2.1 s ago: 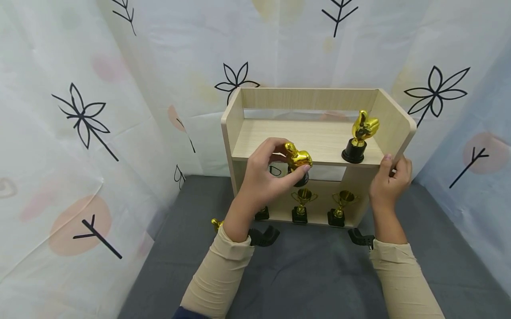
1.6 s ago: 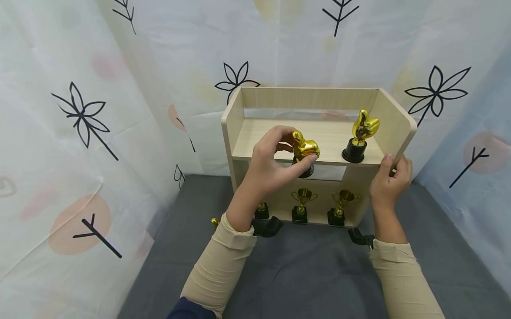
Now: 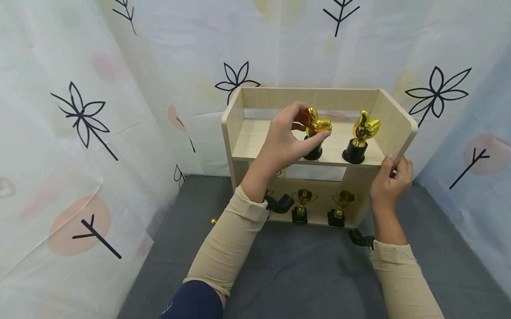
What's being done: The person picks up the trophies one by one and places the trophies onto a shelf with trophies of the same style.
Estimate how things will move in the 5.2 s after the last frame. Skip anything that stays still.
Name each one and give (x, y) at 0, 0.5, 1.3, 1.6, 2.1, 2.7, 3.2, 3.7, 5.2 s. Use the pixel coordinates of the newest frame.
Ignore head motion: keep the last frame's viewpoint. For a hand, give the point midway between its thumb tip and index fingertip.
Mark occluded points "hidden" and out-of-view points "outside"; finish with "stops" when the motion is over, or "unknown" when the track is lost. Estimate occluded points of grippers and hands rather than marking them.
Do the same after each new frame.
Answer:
left hand: (321, 125) (321, 125) (319, 125) (311, 129) (273, 150) (237, 174) (230, 189) (223, 198) (222, 218)
right hand: (389, 158) (388, 157) (391, 155) (394, 148) (400, 133) (400, 133) (400, 136) (400, 139) (401, 140)

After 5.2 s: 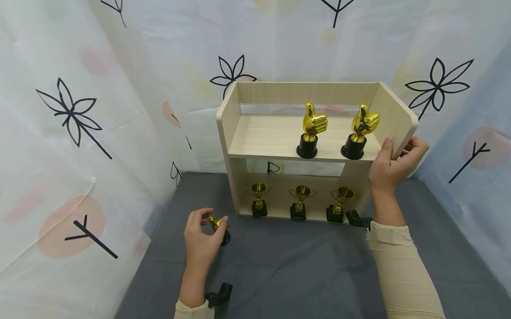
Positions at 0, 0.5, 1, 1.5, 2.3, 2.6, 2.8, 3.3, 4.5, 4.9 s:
left hand: (219, 216) (220, 219) (221, 220) (221, 221) (221, 223) (221, 224) (222, 224) (222, 226) (229, 226) (230, 225)

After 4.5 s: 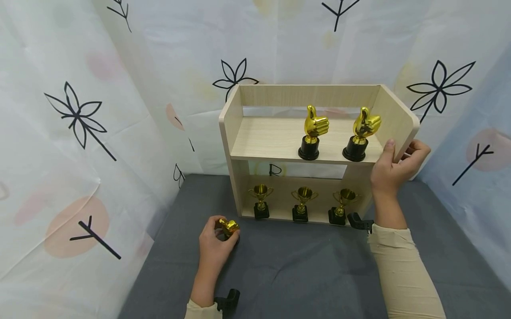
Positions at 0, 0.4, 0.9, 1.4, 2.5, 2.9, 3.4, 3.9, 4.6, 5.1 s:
gold thumbs-up trophy with black base: (228, 230) (230, 230) (231, 230) (233, 229) (235, 226) (236, 225) (238, 223) (239, 222) (242, 218) (243, 216)
left hand: (231, 227) (233, 227) (235, 226) (236, 226) (238, 224) (239, 222) (241, 221) (242, 219) (245, 215) (247, 212)

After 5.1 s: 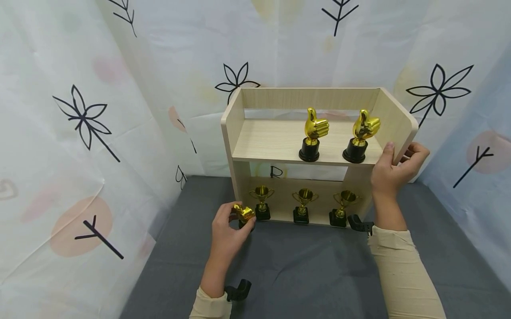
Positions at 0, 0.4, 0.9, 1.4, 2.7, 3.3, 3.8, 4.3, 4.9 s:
gold thumbs-up trophy with black base: (244, 216) (245, 214) (245, 212) (245, 209) (245, 198) (246, 195) stops
left hand: (249, 213) (249, 211) (248, 207) (249, 205) (249, 195) (249, 191) stops

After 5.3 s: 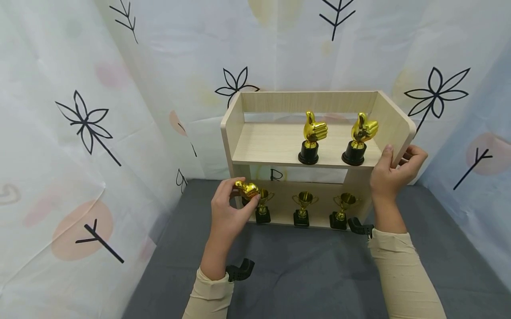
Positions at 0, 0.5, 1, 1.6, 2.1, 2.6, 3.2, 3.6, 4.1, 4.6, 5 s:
gold thumbs-up trophy with black base: (248, 193) (248, 192) (248, 192) (248, 191) (248, 189) (249, 187) (249, 185) (249, 184) (250, 182) stops

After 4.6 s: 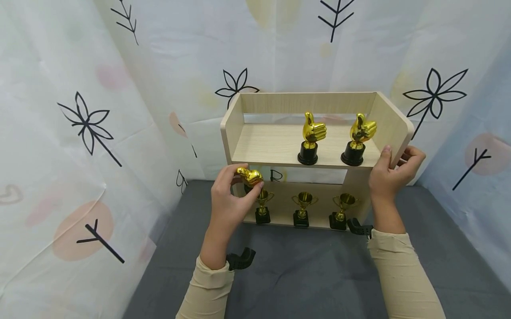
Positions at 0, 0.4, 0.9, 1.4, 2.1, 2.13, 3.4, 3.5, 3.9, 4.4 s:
gold thumbs-up trophy with black base: (251, 181) (251, 179) (251, 177) (251, 176) (251, 175) (251, 175) (253, 169) (253, 169) (253, 166) (253, 164)
left hand: (255, 176) (255, 175) (255, 174) (255, 173) (255, 171) (255, 171) (256, 165) (256, 165) (256, 162) (257, 160)

